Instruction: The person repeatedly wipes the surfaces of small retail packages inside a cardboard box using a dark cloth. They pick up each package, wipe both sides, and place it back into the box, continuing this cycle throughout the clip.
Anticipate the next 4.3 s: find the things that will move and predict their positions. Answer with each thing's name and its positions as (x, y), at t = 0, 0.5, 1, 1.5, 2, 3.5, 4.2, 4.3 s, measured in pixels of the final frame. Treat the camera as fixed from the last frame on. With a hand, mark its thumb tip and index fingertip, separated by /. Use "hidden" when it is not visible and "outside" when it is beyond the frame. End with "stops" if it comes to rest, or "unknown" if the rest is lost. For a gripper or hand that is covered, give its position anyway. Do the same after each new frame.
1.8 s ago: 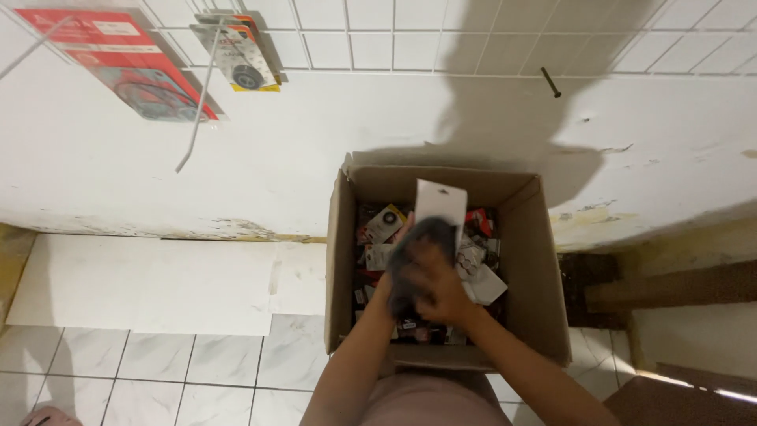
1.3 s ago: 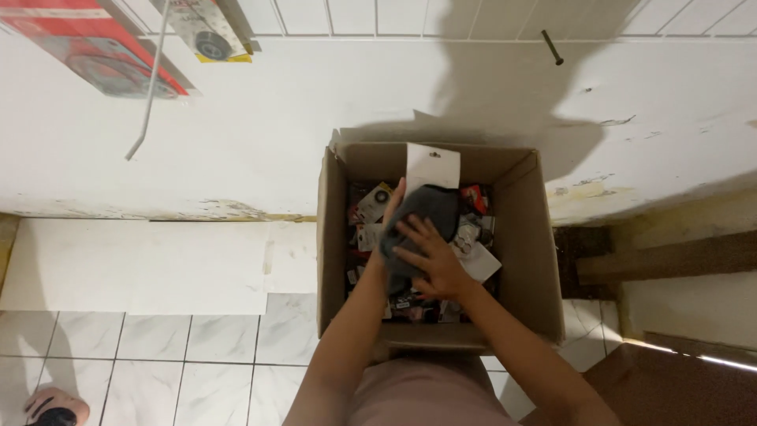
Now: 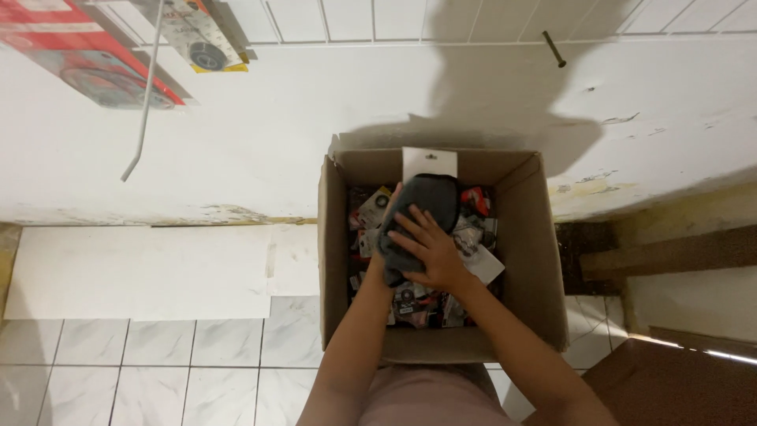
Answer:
orange and black oil seal package with white back: (428, 195) (429, 194) (434, 196) (437, 209) (439, 211) (411, 183) (416, 185) (439, 183)
dark gray and yellow cloth: (420, 221) (425, 221) (446, 202) (462, 197) (465, 189) (410, 230) (502, 194) (446, 199)
left hand: (400, 181)/(429, 190) (400, 192)/(427, 192) (414, 187)/(438, 188) (438, 183)/(442, 191) (446, 187)/(447, 189) (399, 179)/(415, 160) (414, 205)/(398, 183) (425, 222)/(418, 190)
right hand: (401, 271)/(395, 224) (401, 261)/(407, 218) (423, 230)/(435, 196) (457, 200)/(473, 175) (442, 209)/(459, 175) (398, 247)/(422, 206) (483, 195)/(517, 179) (432, 220)/(448, 183)

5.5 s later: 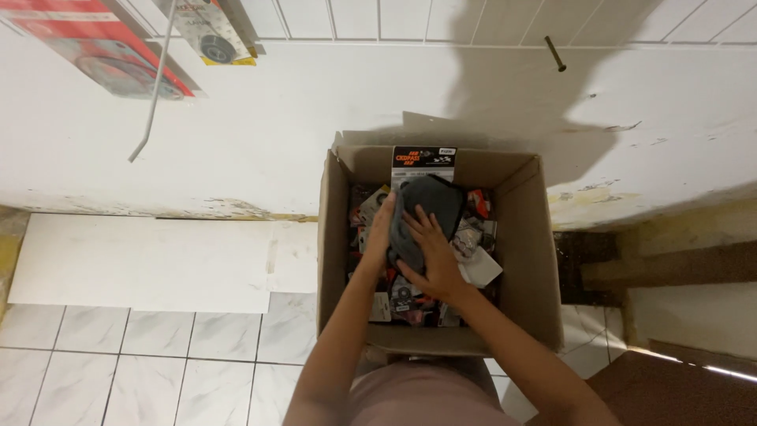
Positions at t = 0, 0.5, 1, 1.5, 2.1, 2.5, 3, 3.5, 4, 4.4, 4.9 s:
orange and black oil seal package with white back: (422, 196) (424, 202) (432, 205) (431, 200) (419, 206) (437, 212) (435, 213) (429, 194) (421, 186) (418, 203) (428, 222)
dark gray and yellow cloth: (425, 221) (421, 219) (456, 194) (447, 191) (507, 200) (445, 193) (455, 182) (438, 211) (430, 218) (457, 217) (457, 196)
left hand: (391, 198)/(399, 191) (380, 217)/(394, 207) (408, 217)/(412, 202) (411, 209)/(413, 199) (395, 196)/(396, 191) (411, 220)/(422, 202) (415, 216)/(422, 196) (397, 199)/(403, 182) (389, 192)/(394, 175) (394, 205)/(378, 172) (412, 223)/(437, 206)
right hand: (397, 256)/(402, 216) (408, 271)/(402, 227) (443, 210)/(470, 170) (432, 215)/(457, 180) (529, 186)/(552, 175) (437, 193)/(443, 175) (449, 189)/(457, 169) (436, 223)/(439, 207) (423, 244)/(421, 224) (469, 217)/(474, 189) (444, 221)/(451, 183)

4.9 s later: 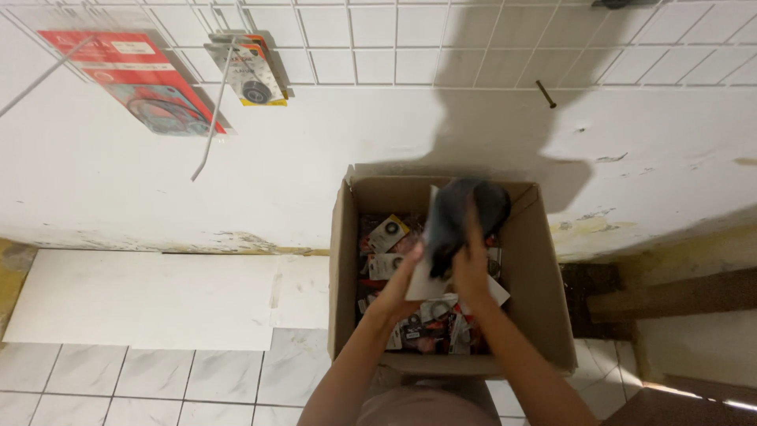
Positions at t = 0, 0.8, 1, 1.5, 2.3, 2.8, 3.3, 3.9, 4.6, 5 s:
orange and black oil seal package with white back: (435, 245) (407, 236) (417, 240) (427, 232) (429, 230) (424, 239) (433, 263) (434, 260) (437, 255) (434, 250)
dark gray and yellow cloth: (461, 221) (462, 250) (444, 246) (438, 230) (420, 221) (432, 240) (435, 218) (432, 246) (452, 233) (441, 238)
left hand: (420, 245)/(443, 231) (379, 220)/(411, 221) (386, 225)/(422, 227) (401, 223)/(432, 235) (404, 217)/(426, 232) (408, 228)/(420, 229) (456, 274)/(419, 231) (425, 259)/(421, 232) (429, 267)/(426, 232) (429, 265)/(415, 228)
right hand: (450, 245)/(455, 209) (481, 208)/(476, 189) (455, 227)/(460, 198) (438, 257)/(448, 217) (423, 241)/(436, 206) (424, 261)/(437, 226) (460, 223)/(453, 227) (429, 272)/(447, 226) (447, 259)/(440, 226) (441, 256)/(433, 228)

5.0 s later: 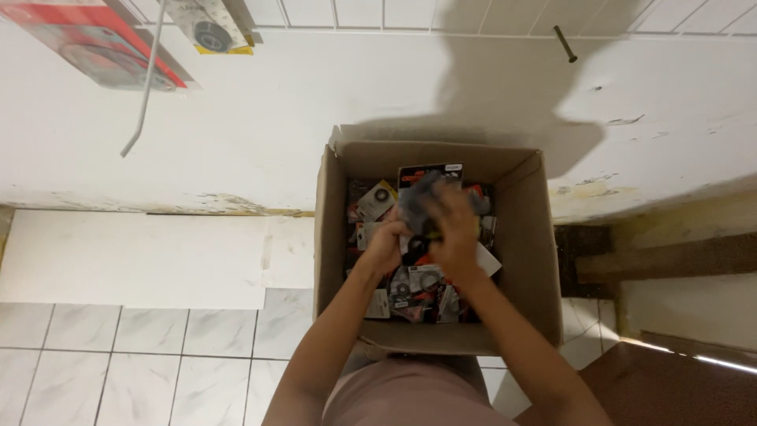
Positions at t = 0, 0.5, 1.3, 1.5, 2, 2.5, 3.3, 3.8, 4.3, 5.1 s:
orange and black oil seal package with white back: (427, 215) (413, 205) (408, 196) (411, 197) (405, 194) (403, 196) (416, 207) (429, 213) (426, 217) (431, 224)
dark gray and yellow cloth: (435, 204) (420, 221) (421, 218) (424, 222) (416, 230) (431, 216) (438, 202) (438, 213) (444, 194) (441, 200)
left hand: (421, 231)/(407, 191) (378, 196)/(408, 204) (367, 180)/(389, 194) (376, 179)/(397, 188) (367, 185)/(395, 195) (357, 184)/(382, 187) (370, 196)/(397, 194) (394, 201)/(425, 207) (396, 202)/(419, 202) (407, 212)/(421, 201)
right hand: (435, 223)/(426, 193) (416, 252)/(399, 221) (426, 261)/(405, 223) (415, 264)/(401, 229) (410, 275)/(395, 239) (425, 267)/(414, 222) (431, 234)/(424, 204) (432, 232)/(417, 204) (447, 211)/(438, 185) (431, 219)/(417, 192)

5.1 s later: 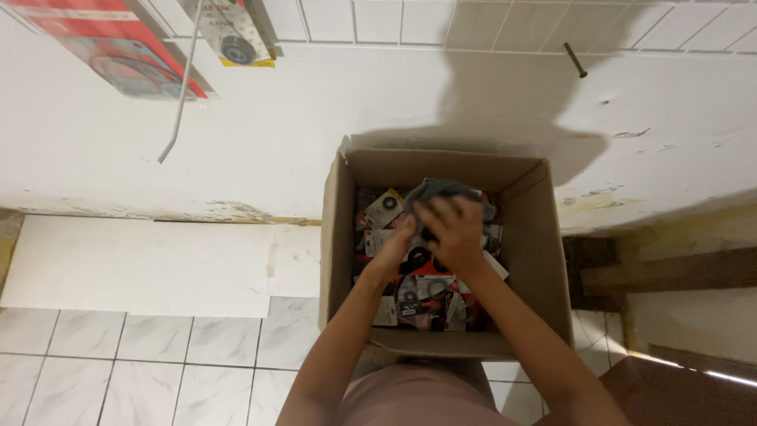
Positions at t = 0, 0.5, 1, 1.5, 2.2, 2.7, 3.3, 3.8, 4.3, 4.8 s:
orange and black oil seal package with white back: (436, 231) (433, 230) (430, 227) (432, 228) (440, 234) (437, 233) (428, 219) (421, 210) (416, 212) (423, 213)
dark gray and yellow cloth: (447, 207) (457, 192) (459, 194) (472, 198) (485, 191) (485, 195) (470, 211) (451, 237) (448, 251) (451, 248)
left hand: (414, 218)/(426, 208) (408, 210)/(408, 210) (432, 228)/(421, 205) (436, 233)/(428, 213) (440, 239)/(431, 217) (435, 234)/(429, 214) (424, 217)/(418, 207) (418, 208)/(408, 199) stops
right hand: (437, 225)/(424, 198) (465, 211)/(455, 183) (465, 196)/(461, 190) (458, 204)/(475, 187) (467, 197)/(487, 186) (467, 199)/(489, 191) (450, 216)/(471, 201) (443, 225)/(451, 208) (438, 228)/(442, 223) (449, 221)/(453, 219)

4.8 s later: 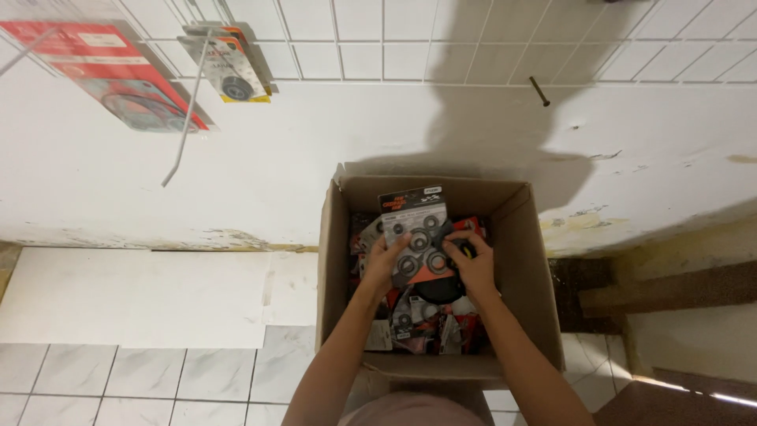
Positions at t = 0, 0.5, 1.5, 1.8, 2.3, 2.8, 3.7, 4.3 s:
orange and black oil seal package with white back: (418, 235) (439, 223) (416, 200) (417, 206) (410, 213) (451, 225) (451, 228) (436, 205)
dark gray and yellow cloth: (446, 270) (466, 240) (439, 268) (440, 270) (465, 271) (472, 224) (457, 218) (457, 248)
left hand: (413, 229)/(404, 228) (418, 232)/(415, 217) (405, 216)/(400, 205) (405, 229)/(399, 215) (396, 212)/(393, 214) (429, 225)/(426, 226) (432, 222)/(439, 208) (414, 212)/(416, 206)
right hand: (443, 243)/(447, 241) (460, 229)/(465, 229) (449, 242)/(454, 243) (454, 247)/(459, 246) (473, 247)/(484, 230) (460, 224)/(467, 207) (450, 214)/(450, 200) (434, 257)/(436, 244)

